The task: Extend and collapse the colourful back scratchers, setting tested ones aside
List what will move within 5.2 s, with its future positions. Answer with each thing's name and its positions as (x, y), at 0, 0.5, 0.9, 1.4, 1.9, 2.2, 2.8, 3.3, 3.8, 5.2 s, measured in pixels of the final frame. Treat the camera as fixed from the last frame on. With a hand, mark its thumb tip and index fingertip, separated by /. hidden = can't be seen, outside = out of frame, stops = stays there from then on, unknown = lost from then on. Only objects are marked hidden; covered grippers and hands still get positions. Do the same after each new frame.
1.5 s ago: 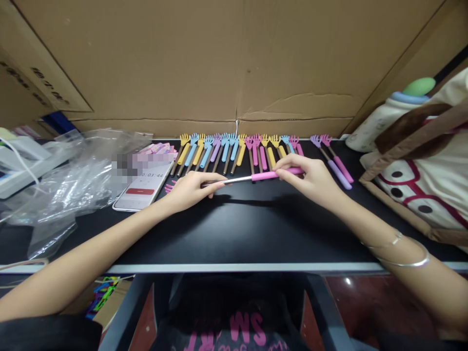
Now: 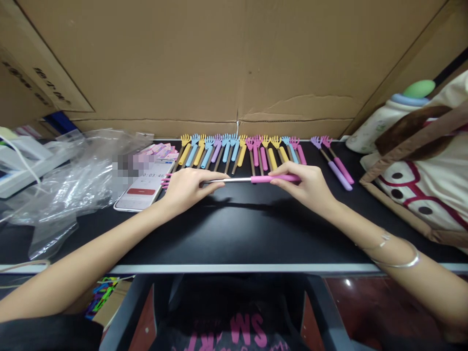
pink telescopic back scratcher: (236, 179) (236, 189) (235, 181) (235, 186) (233, 179) (233, 178) (232, 182) (244, 173) (242, 172) (240, 171)
left hand: (224, 183)/(225, 179) (227, 186)/(227, 183) (224, 185)/(224, 183) (225, 186)/(226, 181) (223, 183)/(222, 180) (221, 182)/(222, 178) (223, 182)/(224, 178) (213, 178)/(216, 172) (209, 172)/(208, 172) (208, 173)/(214, 169)
right hand: (270, 181)/(271, 179) (268, 187)/(271, 197) (272, 179)/(274, 181) (273, 181)/(283, 193) (275, 175)/(274, 177) (275, 178)/(272, 176) (271, 182)/(272, 188) (282, 175)/(284, 174) (282, 176)/(282, 176) (284, 164)/(287, 169)

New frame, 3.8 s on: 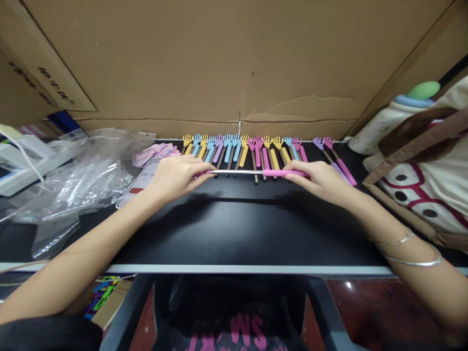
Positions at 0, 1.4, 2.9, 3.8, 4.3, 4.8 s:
pink telescopic back scratcher: (245, 173) (242, 172) (244, 182) stops
left hand: (212, 173)/(211, 172) (211, 174)/(216, 170) (216, 180)/(222, 177) (215, 184)/(216, 179) (218, 179)/(223, 175) (220, 187)/(223, 183)
right hand: (285, 177)/(285, 177) (287, 165)/(290, 170) (280, 179)/(284, 187) (281, 185)/(280, 183) (282, 178)/(280, 185) (276, 183)/(281, 183)

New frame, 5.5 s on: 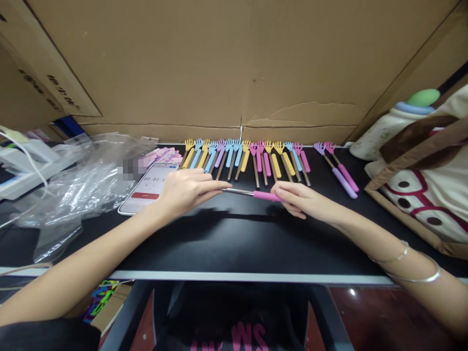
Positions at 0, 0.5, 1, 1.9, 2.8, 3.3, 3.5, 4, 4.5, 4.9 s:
left hand: (223, 190)/(227, 185) (227, 194)/(227, 188) (224, 189)/(222, 185) (225, 192)/(224, 188) (228, 192)/(225, 190) (225, 190)/(221, 188) (224, 190)/(223, 187) (225, 191)/(226, 186) (226, 196)/(224, 196) (224, 192)/(221, 192)
right hand: (275, 191)/(280, 202) (276, 190)/(281, 198) (278, 191)/(279, 188) (275, 194)/(281, 206) (279, 190)/(279, 189) (282, 182)/(281, 184) (282, 183)/(283, 187) (280, 183)/(278, 191) (276, 194)/(274, 189) (275, 193)/(273, 191)

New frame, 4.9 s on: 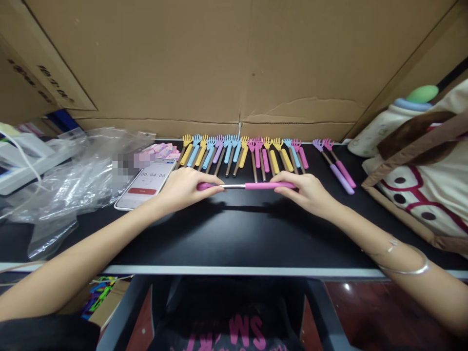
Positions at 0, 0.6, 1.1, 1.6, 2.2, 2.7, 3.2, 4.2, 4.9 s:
pink telescopic back scratcher: (241, 186) (243, 187) (242, 188) (242, 190) (243, 184) (243, 186) (243, 187) (243, 188) (254, 180)
right hand: (274, 189)/(272, 187) (272, 189)/(271, 192) (273, 188)/(270, 187) (273, 188)/(266, 191) (273, 190)/(272, 185) (271, 193)/(272, 191) (272, 191)/(271, 192) (272, 193)/(273, 192) (284, 186)/(281, 183)

